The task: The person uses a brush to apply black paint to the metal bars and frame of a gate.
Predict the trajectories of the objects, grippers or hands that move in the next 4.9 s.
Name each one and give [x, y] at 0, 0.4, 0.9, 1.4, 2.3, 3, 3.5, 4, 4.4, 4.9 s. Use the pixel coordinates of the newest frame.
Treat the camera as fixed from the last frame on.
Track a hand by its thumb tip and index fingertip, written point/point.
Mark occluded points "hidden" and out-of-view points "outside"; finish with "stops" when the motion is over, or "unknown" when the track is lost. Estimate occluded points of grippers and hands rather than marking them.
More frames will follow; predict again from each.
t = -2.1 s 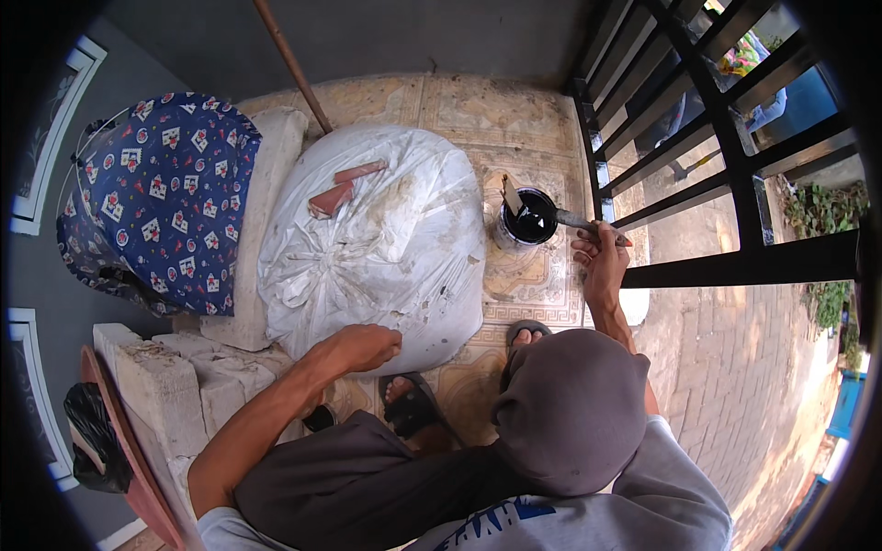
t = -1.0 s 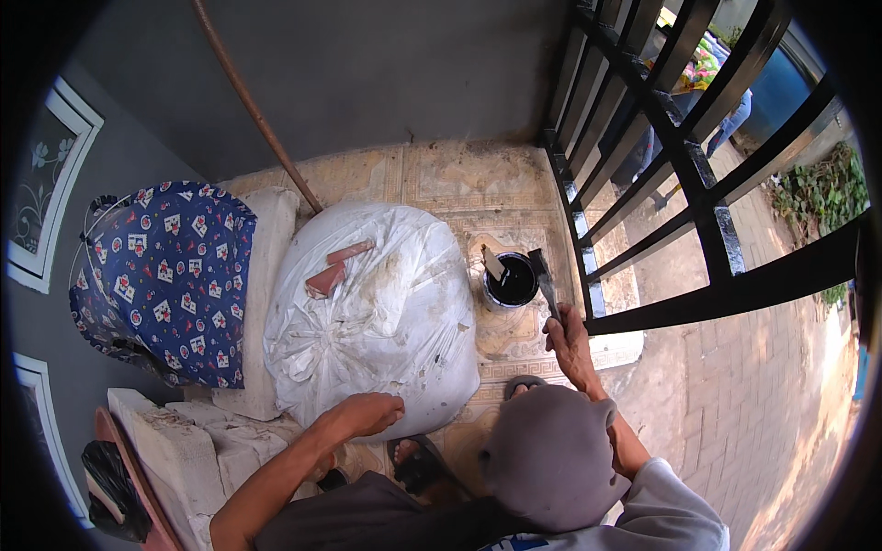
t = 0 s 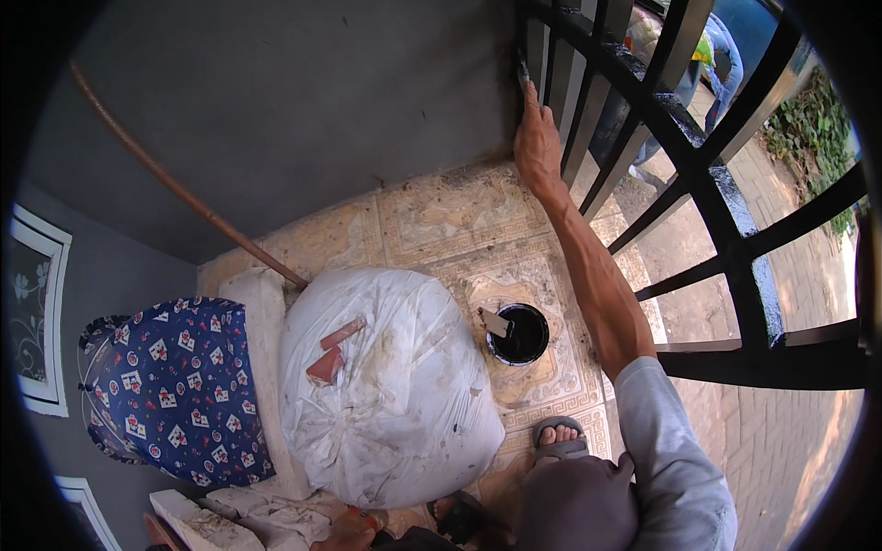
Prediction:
paintbrush with black bristles: [525, 80] [520, 76] [519, 80] [520, 66] [520, 68] [519, 73] [519, 65] [518, 72] [517, 65] [517, 62]
left hand: outside/[372, 536] [360, 542]/[363, 519] [365, 537]/[361, 518] [364, 533]/[361, 517] [364, 534]/[362, 519] [364, 535]/[363, 518] [364, 535]/[364, 516] [364, 533]/[362, 515] [366, 532]/[362, 515] [366, 536]/[366, 521]
right hand: [528, 123]/[532, 84] [527, 112]/[526, 79] [528, 116]/[526, 80] [531, 108]/[526, 71] [525, 108]/[526, 74] [526, 106]/[527, 73] [523, 105]/[526, 72] [520, 106]/[525, 72] [522, 94]/[521, 69] [517, 80]/[517, 69]

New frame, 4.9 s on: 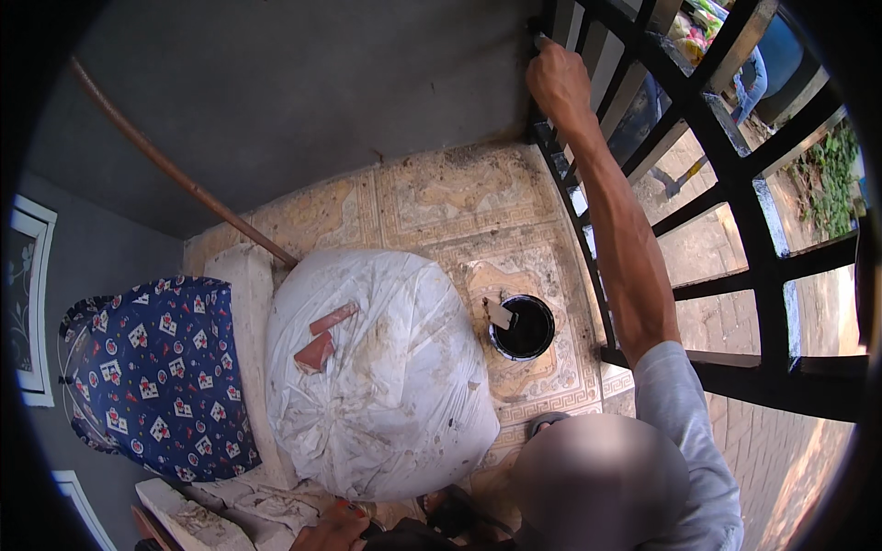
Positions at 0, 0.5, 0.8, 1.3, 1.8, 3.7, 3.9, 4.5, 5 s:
paintbrush with black bristles: [542, 41] [545, 44] [548, 70] [542, 63] [544, 48] [595, 234] [560, 299] [553, 331] [569, 337]
left hand: [361, 541]/[360, 525] [358, 542]/[361, 527] [358, 543]/[361, 528] [359, 544]/[360, 529] [360, 544]/[361, 527] outside outside outside outside
right hand: [540, 60]/[540, 49] [545, 74]/[547, 49] [548, 98]/[540, 74] [554, 86]/[544, 60] [554, 86]/[549, 55] [620, 210]/[621, 212] [563, 283]/[574, 284] [559, 324]/[568, 316] [591, 324]/[592, 322]

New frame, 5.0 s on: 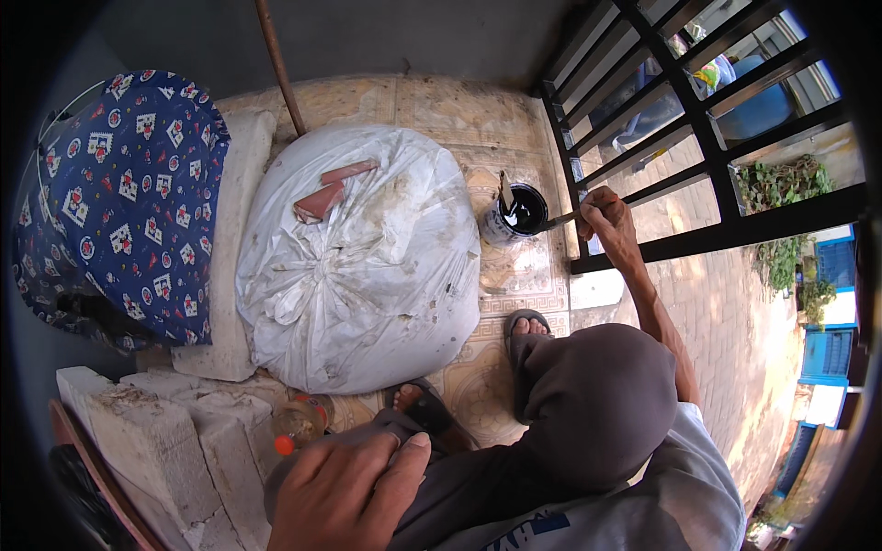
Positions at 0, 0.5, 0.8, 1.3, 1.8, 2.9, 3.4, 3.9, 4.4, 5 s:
paintbrush with black bristles: [566, 218] [571, 192] [622, 45] [585, 28] [570, 34] [572, 37] [568, 41] [568, 43] [569, 36] [569, 35]
left hand: [409, 473]/[428, 437] [382, 432]/[393, 391] [356, 423]/[355, 383] [431, 407]/[428, 333] [431, 375]/[413, 305] [434, 361]/[413, 296] [429, 358]/[417, 297] [428, 356]/[418, 293] stops
right hand: [587, 206]/[584, 210] [598, 214]/[593, 205] [649, 67]/[644, 64] [589, 19]/[594, 31] [572, 30]/[578, 31] [574, 42]/[579, 40] stops

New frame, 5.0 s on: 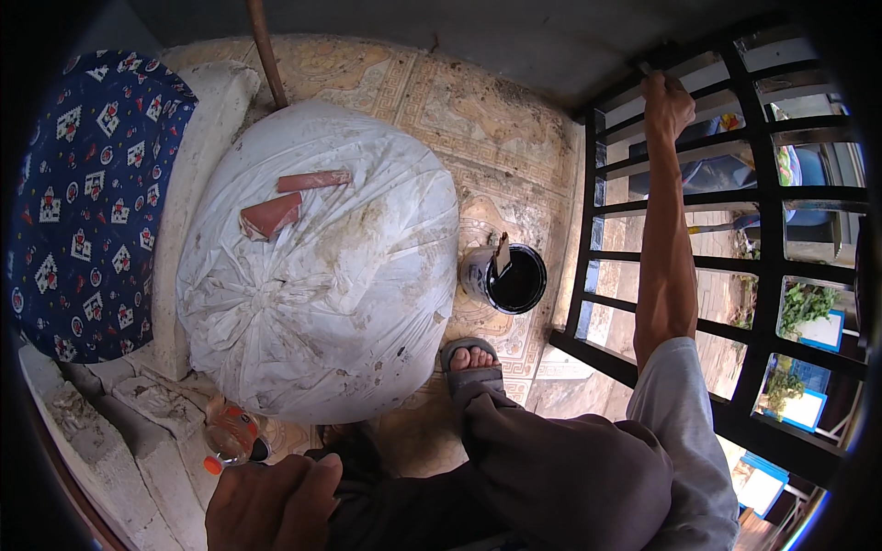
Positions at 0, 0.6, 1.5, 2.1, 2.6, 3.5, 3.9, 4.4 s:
paintbrush with black bristles: [646, 69] [658, 77] [561, 40] [611, 61] [663, 104] [655, 102] [647, 92] [658, 65]
left hand: [335, 528]/[326, 466] [334, 506]/[328, 468] outside/[401, 549] [372, 536]/[357, 521] [479, 476]/[464, 469] [425, 539]/[414, 520] outside outside
right hand: [657, 74]/[657, 74] [670, 85]/[672, 86] [653, 76]/[611, 49] [674, 98]/[642, 71] [695, 145]/[680, 120] [664, 122]/[655, 103] [641, 103]/[645, 95] [654, 75]/[656, 69]

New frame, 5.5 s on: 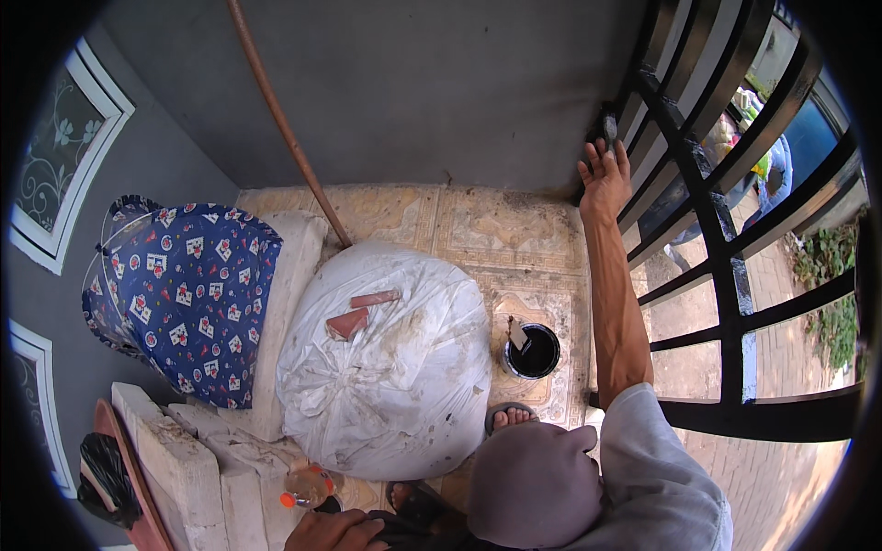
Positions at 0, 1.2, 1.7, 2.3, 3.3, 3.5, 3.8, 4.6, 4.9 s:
paintbrush with black bristles: [611, 134] [609, 131] [612, 102] [617, 89] [618, 90] [615, 91] stops
left hand: [381, 548]/[376, 525] [379, 543]/[374, 519] outside/[400, 539] outside/[413, 544] stops
right hand: [610, 155]/[616, 141] [613, 139]/[619, 126] [615, 106]/[615, 101] [628, 76]/[615, 73] [621, 83]/[618, 74] [614, 88]/[620, 77] [627, 85]/[619, 77] [628, 87]/[619, 81] [622, 88]/[619, 86]

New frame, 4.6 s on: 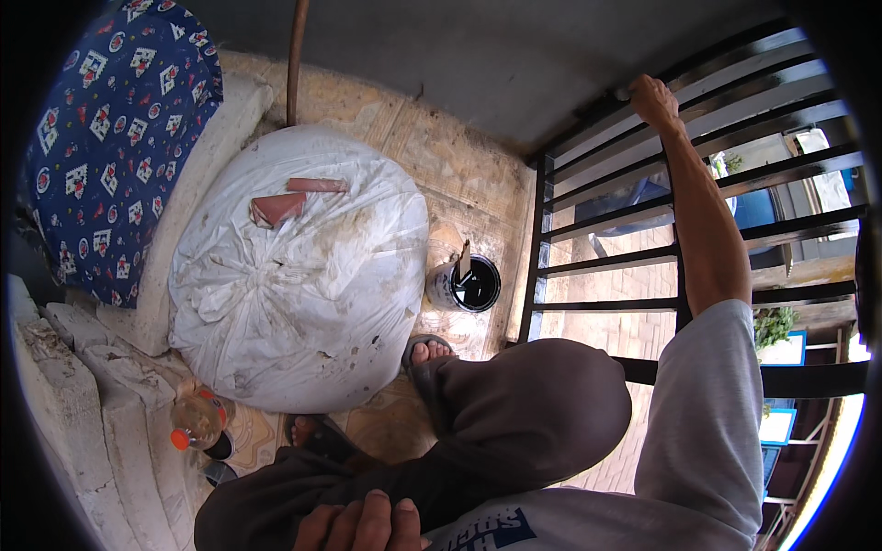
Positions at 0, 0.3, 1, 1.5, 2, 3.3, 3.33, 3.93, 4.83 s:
paintbrush with black bristles: [624, 94] [622, 93] [619, 93] [608, 124] [584, 131] [588, 120] [587, 120] [592, 118] [579, 123]
left hand: [417, 545]/[406, 505] [417, 547]/[407, 509] outside/[407, 514] [406, 541]/[398, 507] [379, 521]/[371, 488] [372, 510]/[369, 473] stops
right hand: [640, 94]/[633, 85] [636, 92]/[632, 89] [630, 94]/[628, 90] [606, 133]/[610, 127] [567, 158]/[587, 139] [571, 145]/[591, 125] [570, 145]/[591, 125] [574, 146]/[597, 124] [567, 145]/[580, 127]

